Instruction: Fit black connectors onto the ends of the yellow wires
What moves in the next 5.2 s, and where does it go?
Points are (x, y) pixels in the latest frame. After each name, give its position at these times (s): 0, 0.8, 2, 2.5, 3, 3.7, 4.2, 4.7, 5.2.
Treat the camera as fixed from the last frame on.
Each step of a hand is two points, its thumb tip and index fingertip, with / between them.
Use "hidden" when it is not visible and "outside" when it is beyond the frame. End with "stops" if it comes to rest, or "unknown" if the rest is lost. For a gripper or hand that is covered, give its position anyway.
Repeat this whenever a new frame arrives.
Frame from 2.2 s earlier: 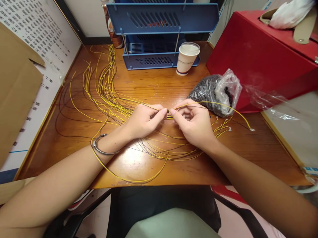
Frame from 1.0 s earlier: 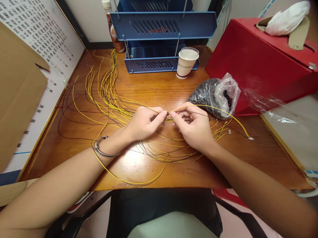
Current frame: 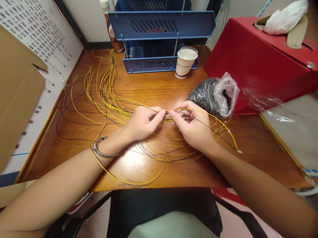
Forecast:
yellow and black wire pair: (163, 112) (163, 114) (162, 112) (160, 111) (160, 110) (157, 107) stops
small black connector sleeve: (166, 112) (167, 115) (165, 112) (164, 111) (163, 110) (161, 107) stops
left hand: (166, 112)/(163, 126) (168, 114)/(160, 129) (165, 112)/(162, 125) (164, 111)/(159, 126) (163, 109)/(161, 123) (161, 106)/(158, 121) (161, 107)/(159, 117) (162, 110)/(161, 117) (160, 107)/(158, 118)
right hand: (168, 112)/(173, 113) (166, 116)/(171, 118) (170, 111)/(172, 116) (166, 112)/(168, 116) (169, 106)/(172, 111) (166, 105)/(170, 112) (163, 106)/(168, 111) (163, 109)/(167, 112) (168, 105)/(170, 107)

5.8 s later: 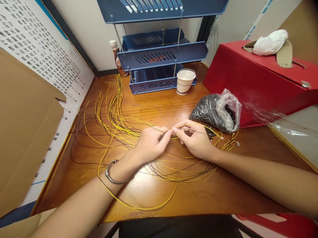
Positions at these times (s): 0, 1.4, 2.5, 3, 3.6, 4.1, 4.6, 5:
left hand: (171, 132)/(167, 145) (170, 131)/(171, 139) (170, 130)/(168, 141) (168, 128)/(168, 138) (170, 130)/(169, 141) stops

